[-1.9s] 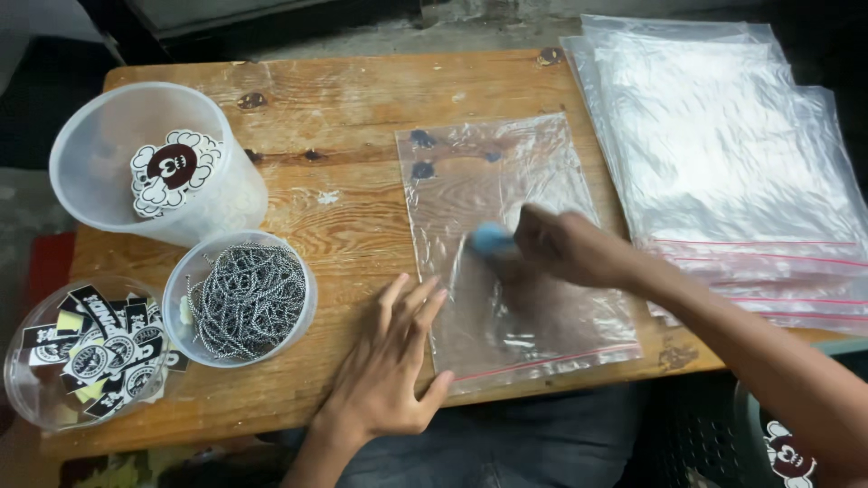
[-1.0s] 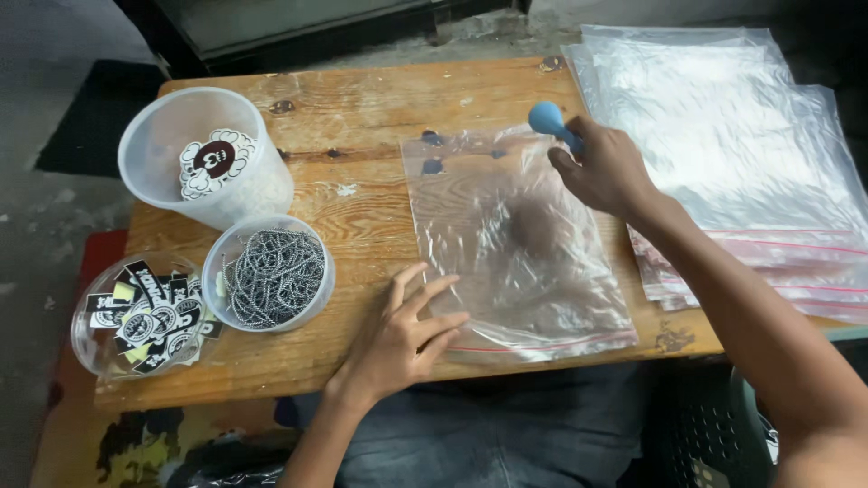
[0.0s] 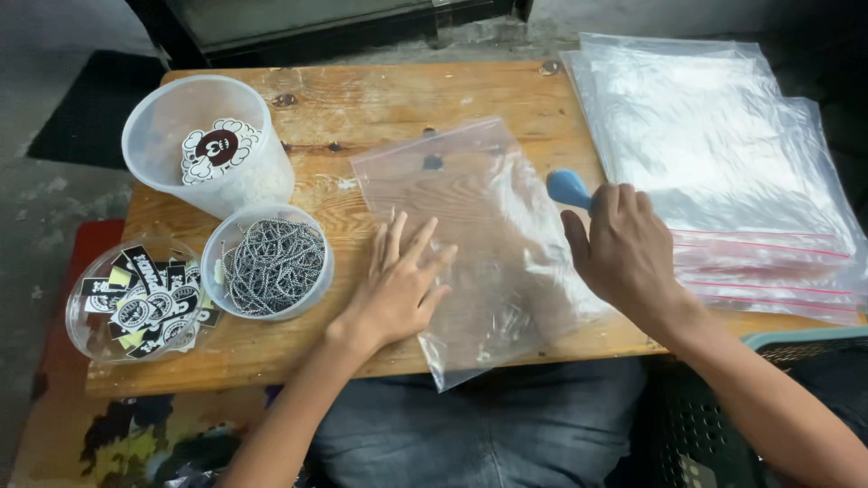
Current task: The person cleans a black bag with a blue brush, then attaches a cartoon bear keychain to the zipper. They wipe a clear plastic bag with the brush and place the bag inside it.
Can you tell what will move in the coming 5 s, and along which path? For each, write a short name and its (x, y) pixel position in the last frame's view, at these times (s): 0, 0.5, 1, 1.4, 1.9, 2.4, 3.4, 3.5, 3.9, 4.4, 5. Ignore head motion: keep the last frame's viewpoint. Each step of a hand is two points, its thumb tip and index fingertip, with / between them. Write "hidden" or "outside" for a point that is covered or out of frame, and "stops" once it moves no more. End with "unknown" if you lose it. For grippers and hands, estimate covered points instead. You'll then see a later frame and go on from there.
blue brush: (594, 203) (490, 279) (480, 314) (442, 164) (478, 318) (500, 120) (505, 303) (513, 305) (554, 134) (581, 184) (593, 240)
clear zip bag with red seal: (475, 247) (496, 225) stops
left hand: (446, 291)/(454, 250) (428, 283)/(445, 243) (443, 338)/(416, 241) (444, 347)/(416, 246) (435, 344)/(423, 254) (441, 343)/(443, 274) (444, 343)/(441, 266) (442, 343)/(443, 268) (442, 345)/(442, 279) stops
right hand: (565, 214)/(602, 215) (499, 305)/(486, 284) (482, 328)/(468, 320) (438, 171)/(436, 165) (482, 330)/(469, 326) (502, 125)/(503, 121) (510, 323)/(504, 307) (512, 325)/(526, 314) (555, 134)/(556, 132) (585, 191)/(579, 188) (591, 249)/(589, 243)

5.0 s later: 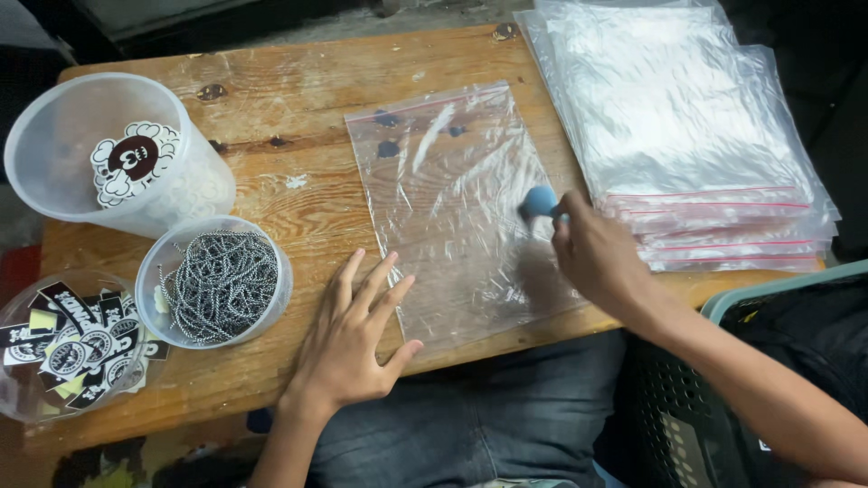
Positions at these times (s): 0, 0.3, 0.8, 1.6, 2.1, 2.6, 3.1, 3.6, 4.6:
blue brush: (563, 216) (557, 272) (617, 311) (458, 297) (413, 93) (699, 171) stops
clear zip bag with red seal: (458, 214) (458, 214) (458, 214) (458, 214) (458, 214) (473, 242) (456, 164) (465, 201) (468, 207)
left hand: (420, 345)/(413, 277) (421, 345)/(414, 278) (424, 345)/(416, 278) (425, 345)/(389, 252) (421, 339)/(424, 285) (395, 313)/(431, 310) (255, 49)/(277, 52) (452, 310)/(440, 303) (399, 315)/(402, 285)
right hand: (562, 226)/(559, 219) (556, 284)/(553, 282) (611, 318)/(611, 316) (454, 307)/(445, 298) (414, 96)/(410, 79) (705, 193)/(698, 165) (551, 195)/(547, 195) (535, 227)/(553, 186) (592, 272)/(547, 252)

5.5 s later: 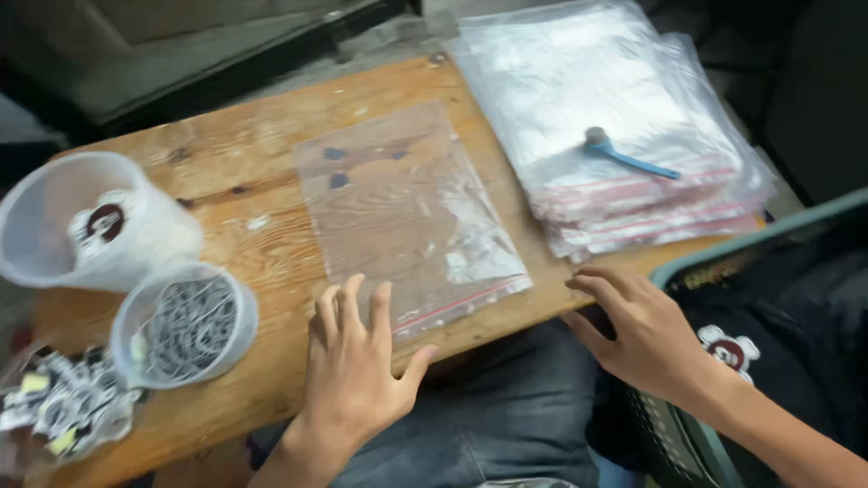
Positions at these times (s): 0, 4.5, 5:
clear zip bag with red seal: (407, 221) (400, 215) (387, 217)
left hand: (432, 351)/(384, 290) (506, 311)/(506, 236) (489, 300)/(494, 240)

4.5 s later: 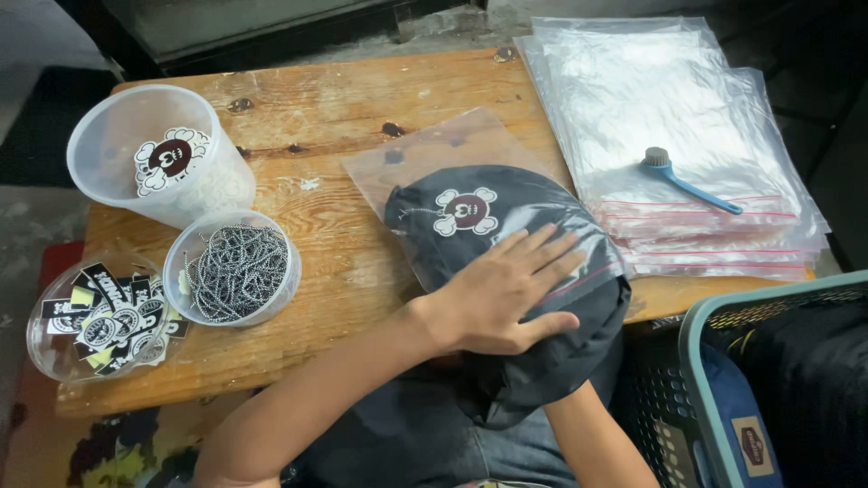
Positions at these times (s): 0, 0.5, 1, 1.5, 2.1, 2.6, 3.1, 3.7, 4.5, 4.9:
clear zip bag with red seal: (481, 210) (469, 209) (473, 212) (466, 209) (464, 217) (474, 226) (467, 215) (453, 214) stops
black fabric bag with cartoon tag: hidden hidden hidden (483, 234) (471, 238) (479, 237) (465, 207) (454, 206) stops
left hand: (579, 327)/(590, 254) (565, 313)/(578, 255) (432, 338)/(444, 282) (449, 322)/(449, 297) (417, 321)/(408, 328) (417, 342)/(419, 333) (433, 333)/(415, 324) (461, 323)/(444, 280) (353, 333)/(353, 298) (102, 341)/(119, 316)

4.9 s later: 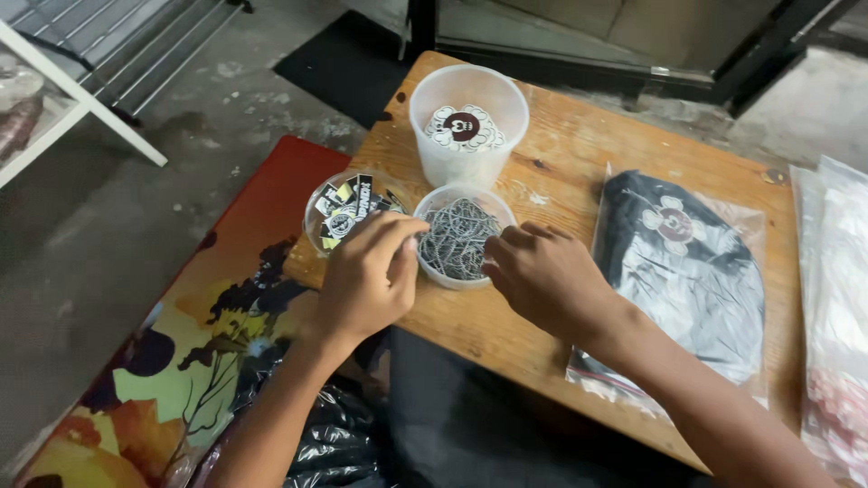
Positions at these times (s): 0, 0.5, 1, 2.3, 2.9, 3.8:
clear zip bag with red seal: (678, 291) (678, 291) (678, 291) (703, 302) (686, 301) (688, 303)
left hand: (413, 239)/(433, 228) (304, 231)/(329, 224) (356, 246)/(379, 238) (675, 386)/(668, 380) (646, 405)/(661, 380) (647, 394)/(646, 370)
right hand: (492, 269)/(497, 255) (349, 237)/(349, 217) (406, 201)/(399, 196) (632, 360)/(681, 306) (795, 458)/(804, 468) (802, 462)/(809, 470)

